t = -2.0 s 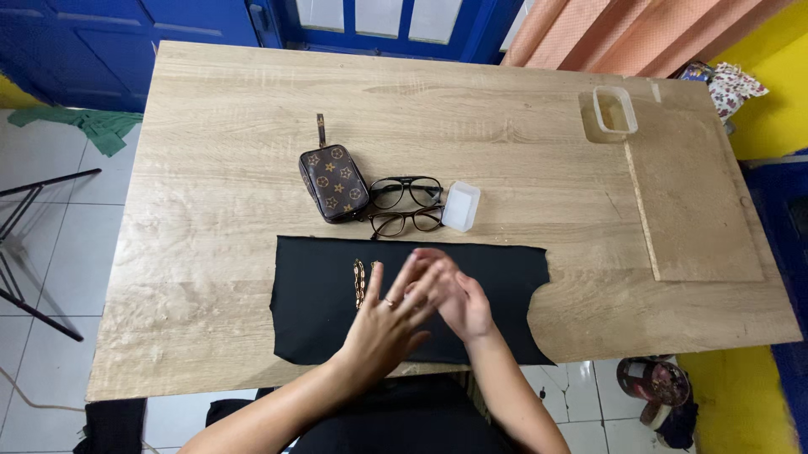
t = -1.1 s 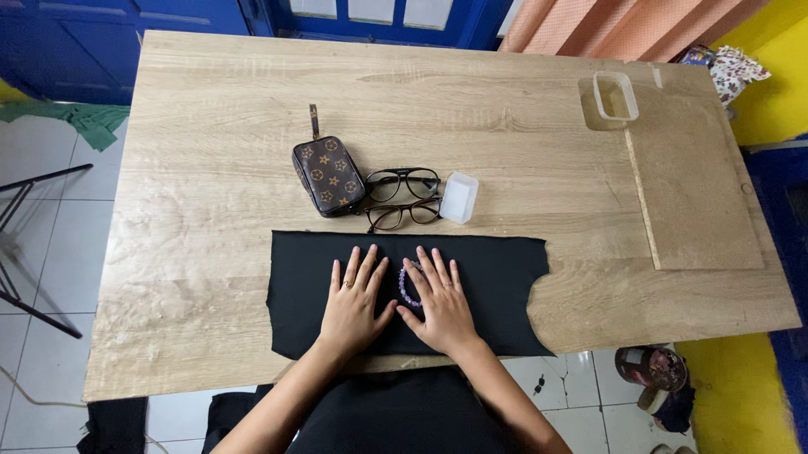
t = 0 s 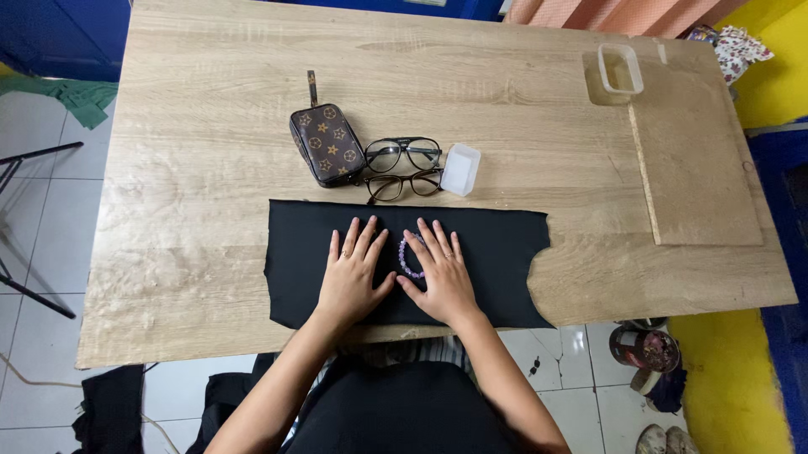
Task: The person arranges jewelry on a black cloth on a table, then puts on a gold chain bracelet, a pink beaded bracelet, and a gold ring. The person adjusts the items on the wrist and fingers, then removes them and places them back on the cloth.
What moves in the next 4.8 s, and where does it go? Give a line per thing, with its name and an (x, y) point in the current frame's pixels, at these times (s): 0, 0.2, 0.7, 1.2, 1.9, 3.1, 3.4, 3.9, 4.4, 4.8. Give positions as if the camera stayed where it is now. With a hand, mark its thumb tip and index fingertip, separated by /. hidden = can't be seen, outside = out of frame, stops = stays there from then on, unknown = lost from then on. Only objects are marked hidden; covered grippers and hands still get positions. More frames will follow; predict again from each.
left hand: (393, 275)/(383, 229) (393, 276)/(383, 230) (393, 276)/(384, 230) (392, 278)/(384, 226) (392, 279)/(374, 229) (379, 281)/(353, 233) unknown

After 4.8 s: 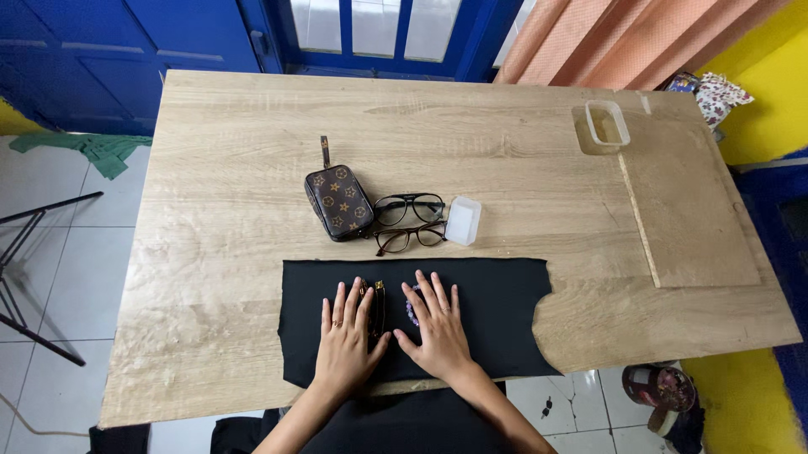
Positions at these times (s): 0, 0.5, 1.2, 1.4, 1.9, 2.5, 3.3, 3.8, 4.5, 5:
thin gold chain bracelet with charm: (381, 305) (381, 305) (381, 305) (381, 305) (381, 305) (380, 302) (426, 298) (459, 290) (457, 300) (440, 305)
left hand: (389, 333)/(366, 287) (390, 333)/(367, 287) (388, 335)/(370, 287) (383, 341)/(367, 287) (380, 349)/(376, 331) (382, 324)/(378, 317) (434, 304)/(432, 297) (468, 292)/(464, 286) (462, 308)/(466, 288) (448, 313)/(449, 301)
right hand: (396, 333)/(406, 284) (396, 333)/(405, 286) (397, 332)/(407, 284) (403, 329)/(415, 283) (410, 316)/(421, 277) (414, 308)/(423, 269) (433, 314)/(433, 302) (468, 302)/(467, 292) (470, 303)/(467, 297) (461, 313)/(463, 293)

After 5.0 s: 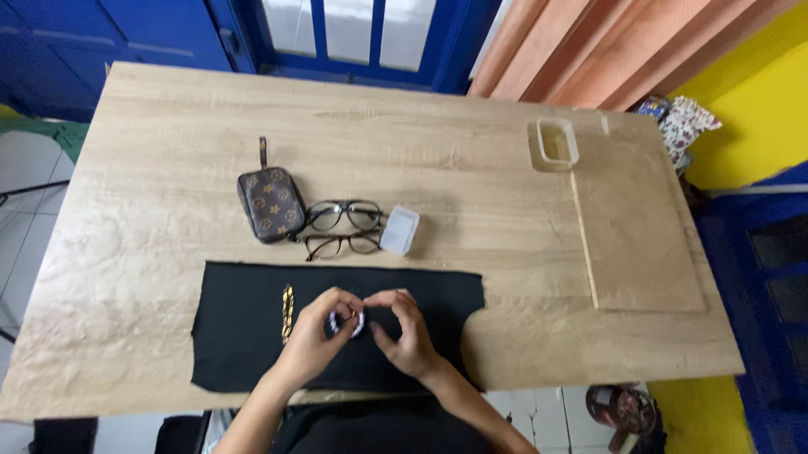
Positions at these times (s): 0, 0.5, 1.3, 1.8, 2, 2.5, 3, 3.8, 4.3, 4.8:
thin gold chain bracelet with charm: (355, 314) (319, 345) (285, 352) (298, 353) (298, 360) (294, 343) (296, 351) (320, 357) (291, 373) (267, 403)
left hand: (355, 323)/(356, 311) (320, 351)/(322, 325) (273, 355)/(280, 333) (285, 363)/(286, 356) (279, 361)/(280, 358) (250, 349)/(271, 317) (262, 366)/(283, 316) (304, 405)/(305, 350) (285, 372)/(292, 336) (274, 410)/(260, 344)
right hand: (371, 324)/(371, 303) (328, 350)/(331, 341) (300, 352)/(302, 349) (312, 349)/(313, 347) (316, 342)/(319, 341) (302, 338)/(308, 333) (310, 356)/(314, 335) (317, 360)/(318, 354) (298, 393)/(304, 390) (281, 422)/(290, 421)

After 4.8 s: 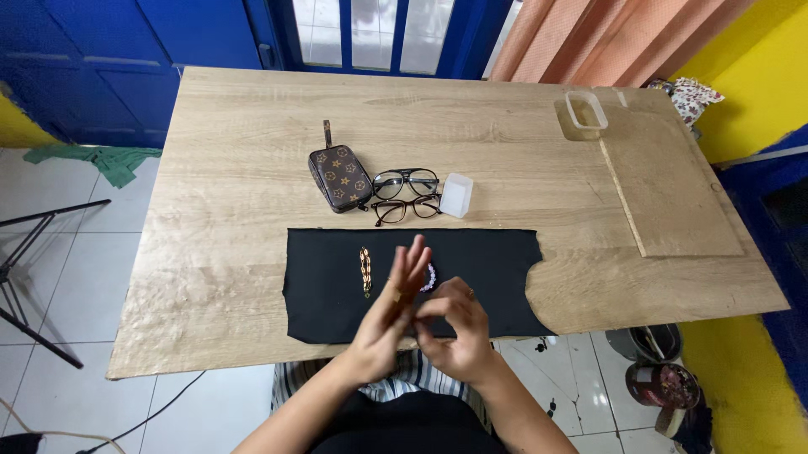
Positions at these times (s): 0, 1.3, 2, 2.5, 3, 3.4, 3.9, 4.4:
thin gold chain bracelet with charm: (403, 300) (371, 281) (373, 319) (371, 326) (364, 320) (362, 314) (365, 313) (346, 290)
left hand: (409, 306)/(400, 243) (410, 269)/(410, 219) (418, 313)/(443, 306) (411, 324)/(448, 334) (396, 313)/(432, 296) (396, 310)/(418, 301) (417, 314)/(432, 311) (401, 300)/(407, 264)
right hand: (413, 320)/(423, 314) (403, 300)/(409, 291) (426, 295)/(408, 285) (419, 334)/(422, 326) (453, 296)/(420, 301) (425, 306)/(418, 301) (410, 291)/(402, 295) (408, 272)/(403, 269)

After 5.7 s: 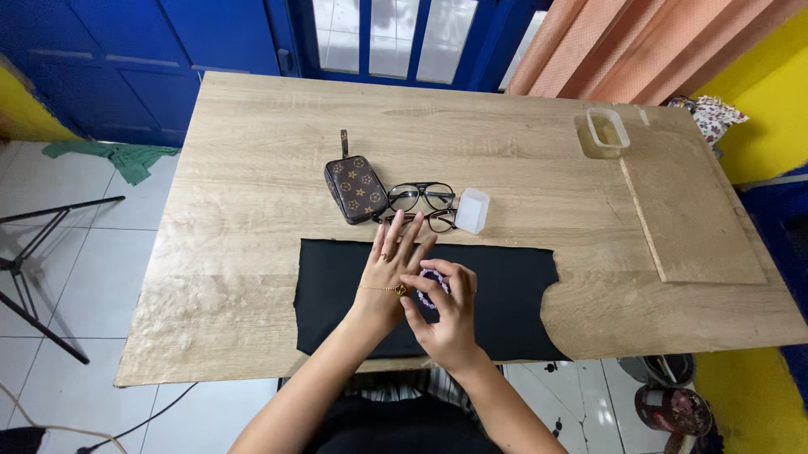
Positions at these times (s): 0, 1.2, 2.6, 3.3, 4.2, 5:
thin gold chain bracelet with charm: (398, 289) (382, 317) (361, 294) (375, 296) (366, 306) (359, 313)
left hand: (416, 276)/(430, 230) (413, 287)/(426, 257) (434, 271)/(449, 226) (429, 258)/(413, 211) (427, 271)/(418, 227) (431, 270)/(421, 227)
right hand: (403, 299)/(407, 282) (394, 324)/(405, 309) (403, 294)/(402, 268) (397, 303)/(404, 301) (371, 316)/(382, 305) (358, 322)/(365, 302)

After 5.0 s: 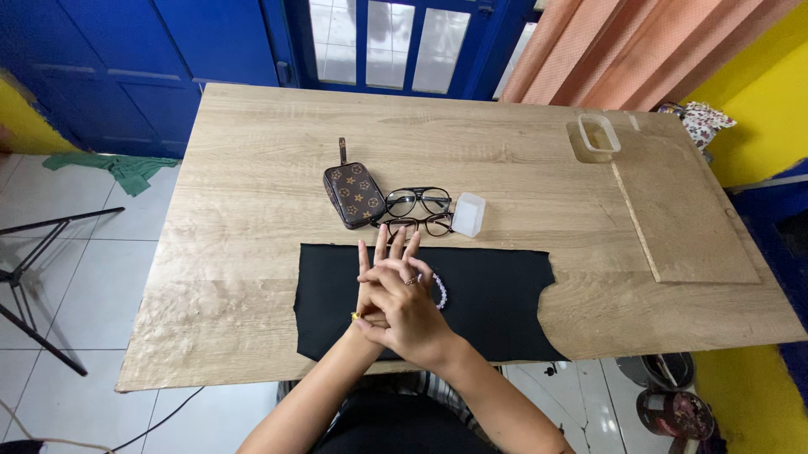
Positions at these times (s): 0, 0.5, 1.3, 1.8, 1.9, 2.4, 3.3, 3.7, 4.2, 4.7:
thin gold chain bracelet with charm: (357, 317) (354, 328) (372, 329) (369, 328) (371, 329) (355, 348) (351, 298) (354, 297) (353, 302) (350, 310)
left hand: (428, 275)/(418, 232) (425, 277)/(423, 238) (443, 289)/(448, 255) (439, 289)/(441, 260) (439, 288)/(440, 260) (428, 283)/(428, 252) (418, 228)/(424, 205) (442, 237)/(447, 212) (445, 234)/(448, 214) (430, 226)/(438, 215)
right hand: (357, 326)/(364, 306) (353, 340)/(364, 322) (369, 346)/(379, 328) (364, 344)/(373, 325) (365, 346)/(375, 328) (350, 361)/(359, 343) (409, 290)/(414, 279) (378, 322)/(384, 287) (373, 329)/(372, 309) (374, 342)/(376, 338)

